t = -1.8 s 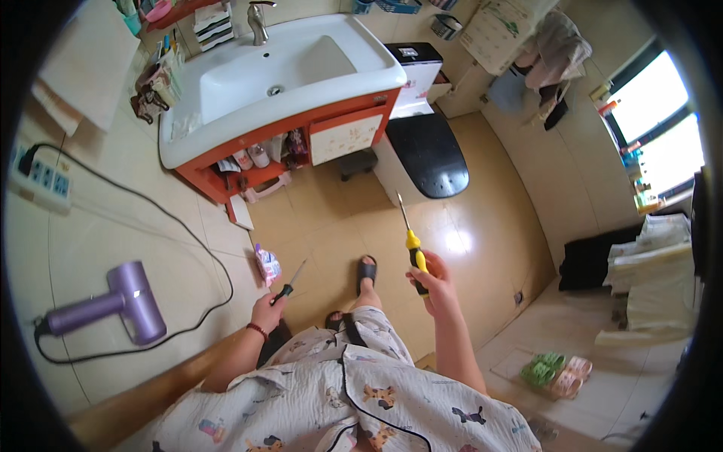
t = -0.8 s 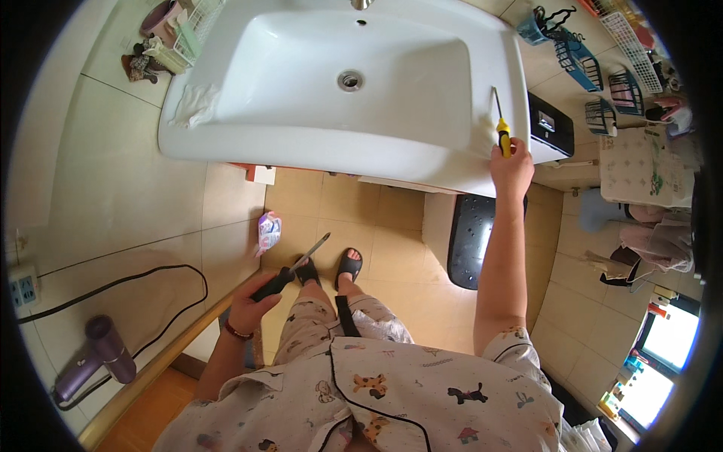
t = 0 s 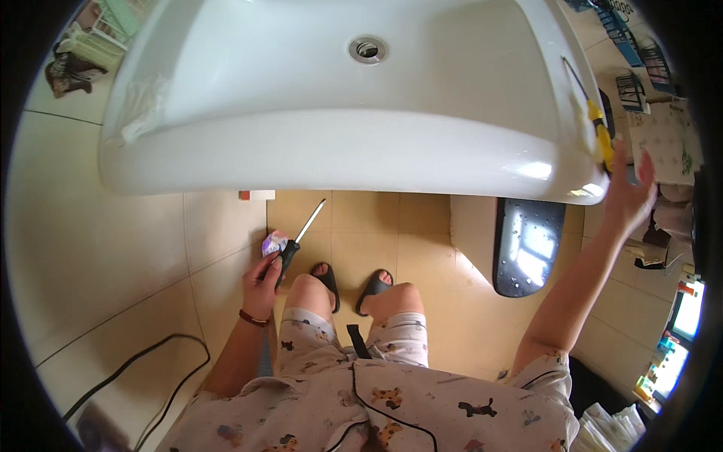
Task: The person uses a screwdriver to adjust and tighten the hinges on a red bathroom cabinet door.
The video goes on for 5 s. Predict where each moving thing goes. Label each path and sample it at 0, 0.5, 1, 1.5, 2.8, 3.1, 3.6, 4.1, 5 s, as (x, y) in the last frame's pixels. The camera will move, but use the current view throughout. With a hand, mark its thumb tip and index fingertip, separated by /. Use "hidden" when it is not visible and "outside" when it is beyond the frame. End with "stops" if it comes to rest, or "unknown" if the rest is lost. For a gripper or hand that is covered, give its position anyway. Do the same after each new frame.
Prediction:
dark green screwdriver: (293, 246) (291, 181) (322, 176) (329, 174) (331, 173) (347, 169) (349, 167) hidden hidden
left hand: (279, 263)/(281, 256) (273, 199)/(268, 187) (314, 180)/(308, 168) (324, 177)/(317, 165) (330, 170)/(316, 160) (340, 169)/(344, 157) (344, 164)/(340, 150) (347, 157)/(345, 152) (348, 143)/(351, 133)
right hand: (616, 144)/(641, 151) (626, 154)/(646, 152) (423, 219)/(428, 211) (356, 194)/(353, 184) (358, 185)/(357, 172) (360, 185)/(359, 172) (360, 185)/(358, 174) (359, 181)/(360, 174) (353, 189)/(358, 184)

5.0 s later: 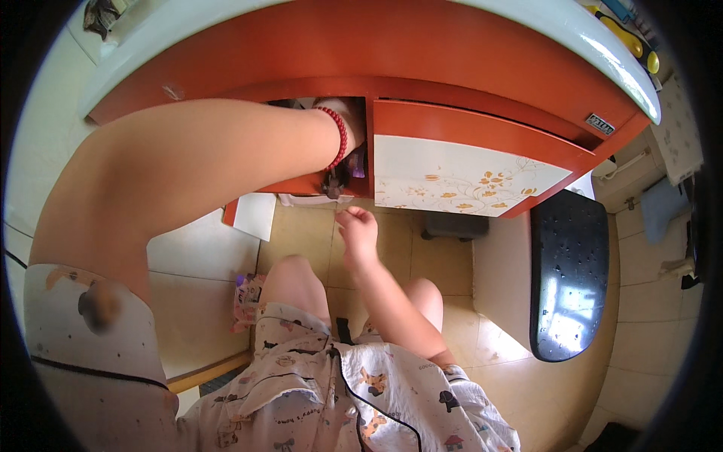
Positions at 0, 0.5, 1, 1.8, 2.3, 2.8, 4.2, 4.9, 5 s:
dark green screwdriver: hidden hidden hidden hidden hidden hidden (266, 152) (181, 223) (185, 215)
left hand: (331, 145)/(336, 137) (323, 149)/(320, 145) (328, 153)/(323, 152) (311, 157)/(308, 153) (317, 143)/(317, 136) (306, 146)/(302, 140) (253, 146)/(239, 143) (166, 228)/(161, 232) (168, 218)/(162, 221)
right hand: (338, 211)/(347, 208) (311, 149)/(318, 143) (300, 136)/(315, 127) (288, 136)/(305, 108) (316, 137)/(319, 121) (268, 147)/(280, 122) (339, 249)/(343, 245) (355, 267)/(356, 250) (348, 267)/(349, 253)

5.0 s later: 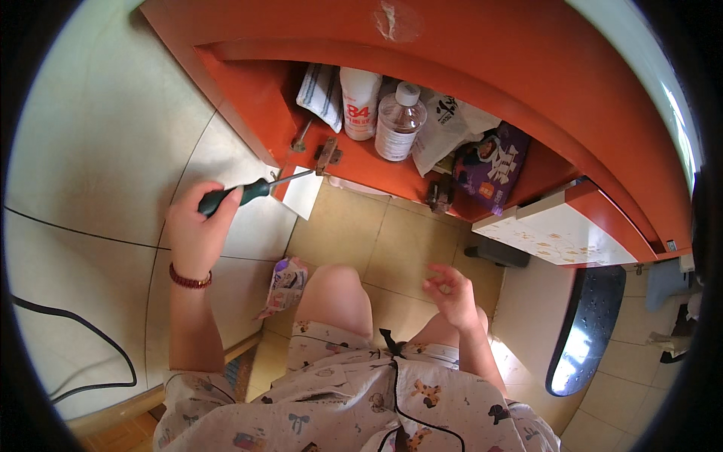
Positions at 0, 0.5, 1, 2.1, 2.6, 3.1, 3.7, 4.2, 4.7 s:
dark green screwdriver: (259, 189) (285, 151) (291, 149) (324, 117) (323, 121) (323, 125) (320, 91) (307, 96) (325, 116)
left hand: (234, 189)/(221, 190) (287, 148)/(268, 140) (293, 144)/(272, 137) (337, 84)/(327, 101) (301, 82)/(309, 83) (336, 86)/(344, 66) (323, 76)/(326, 76) (309, 78)/(310, 69) (323, 65)/(333, 73)
right hand: (427, 283)/(430, 269) (428, 288)/(432, 279) (428, 288)/(430, 280) (335, 103)/(337, 75) (289, 86)/(289, 78) (309, 72)/(313, 63) (315, 73)/(306, 68) (304, 76)/(289, 83) (350, 74)/(341, 79)

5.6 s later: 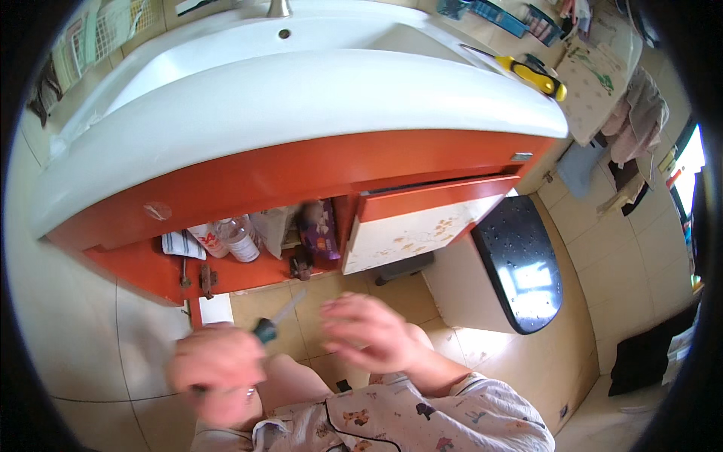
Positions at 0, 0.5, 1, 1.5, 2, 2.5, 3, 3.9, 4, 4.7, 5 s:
yellow and black screwdriver: (517, 69) (517, 69) (519, 67) (568, 77) (456, 207) (299, 332) (165, 287) (186, 264) (183, 262) (203, 238) (193, 254)
dark green screwdriver: (263, 331) (181, 289) hidden hidden (45, 147) (26, 170) stops
left hand: (215, 381)/(217, 382) (82, 307)/(101, 319) unknown
right hand: (336, 342)/(333, 324) (456, 245)/(472, 243) (535, 77)/(544, 74) (592, 126)/(579, 117) (510, 262)/(485, 235) (295, 348)/(294, 316) (334, 333)/(332, 325) (297, 301)/(298, 296) (290, 298)/(291, 293) (312, 308)/(312, 307) (328, 310)/(328, 310)

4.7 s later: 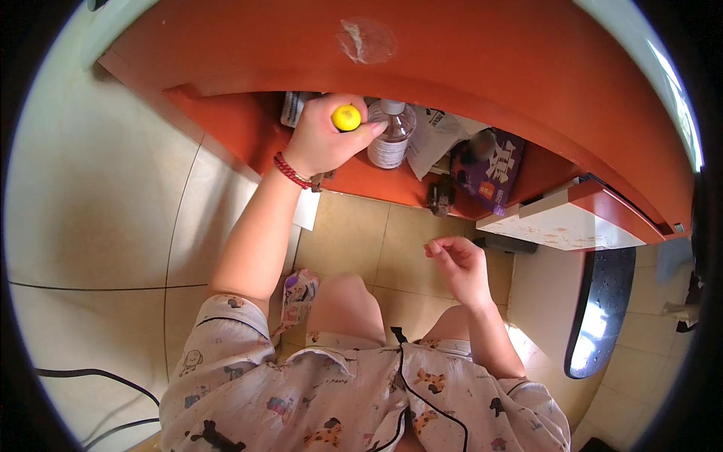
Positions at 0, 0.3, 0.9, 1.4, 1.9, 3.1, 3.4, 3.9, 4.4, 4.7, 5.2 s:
yellow and black screwdriver: (345, 122) (326, 135) (279, 217) (425, 278) (429, 287) (432, 292) (434, 290) (437, 294) (439, 292) stops
left hand: (373, 129)/(355, 130) (361, 112)/(352, 106) (268, 243)/(270, 235) (439, 332)/(429, 329) (429, 332)/(422, 328) (430, 336)/(423, 331) (438, 245)/(430, 224) (436, 220)/(436, 202) (434, 232)/(427, 229) (422, 222)/(409, 225) (426, 226)/(420, 228)
right hand: (433, 248)/(431, 246) (446, 258)/(443, 257) (445, 276)/(441, 273) (428, 278)/(416, 287) (423, 285)/(416, 292) (425, 288)/(417, 296) (434, 285)/(423, 290) (441, 288)/(427, 293) (442, 287)/(430, 293) (447, 286)/(433, 291) (448, 285)/(435, 291)

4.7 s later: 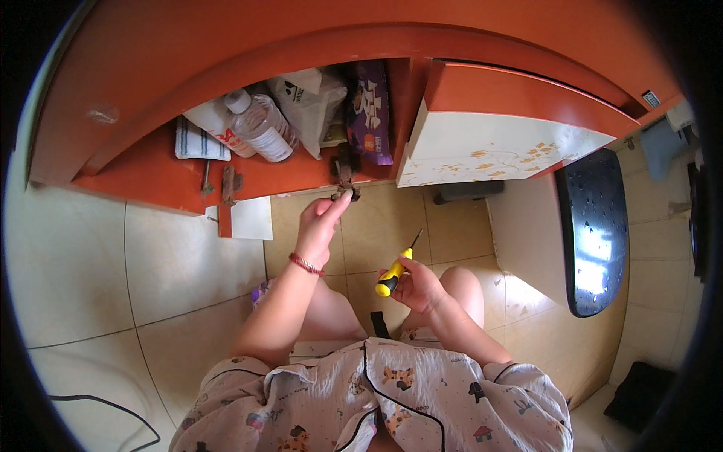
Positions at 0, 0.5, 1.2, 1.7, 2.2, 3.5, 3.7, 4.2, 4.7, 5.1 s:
yellow and black screwdriver: (401, 263) (405, 262) (400, 245) (375, 207) (378, 203) (376, 211) (381, 216) (409, 237) (410, 245) (401, 258)
rusty metal hinge with folding cup: (345, 179) (346, 180) (351, 181) (347, 177) (351, 176) (345, 173) (340, 171) (349, 169) (360, 164) (360, 164)
left hand: (345, 199)/(334, 206) (354, 202)/(350, 205) (360, 202)/(356, 202) (348, 204)/(350, 202) (353, 200)/(360, 198) (345, 190)/(350, 196) (337, 187)/(342, 197) (347, 192)/(351, 201) (371, 213)/(366, 232) (368, 234)/(357, 218)
right hand: (402, 255)/(391, 265) (406, 254)/(395, 263) (401, 239)/(392, 247) (354, 203)/(361, 195) (352, 201)/(358, 194) (351, 209)/(356, 196) (355, 217)/(358, 200) (385, 239)/(389, 224) (404, 233)/(400, 240) (398, 247)/(394, 253)

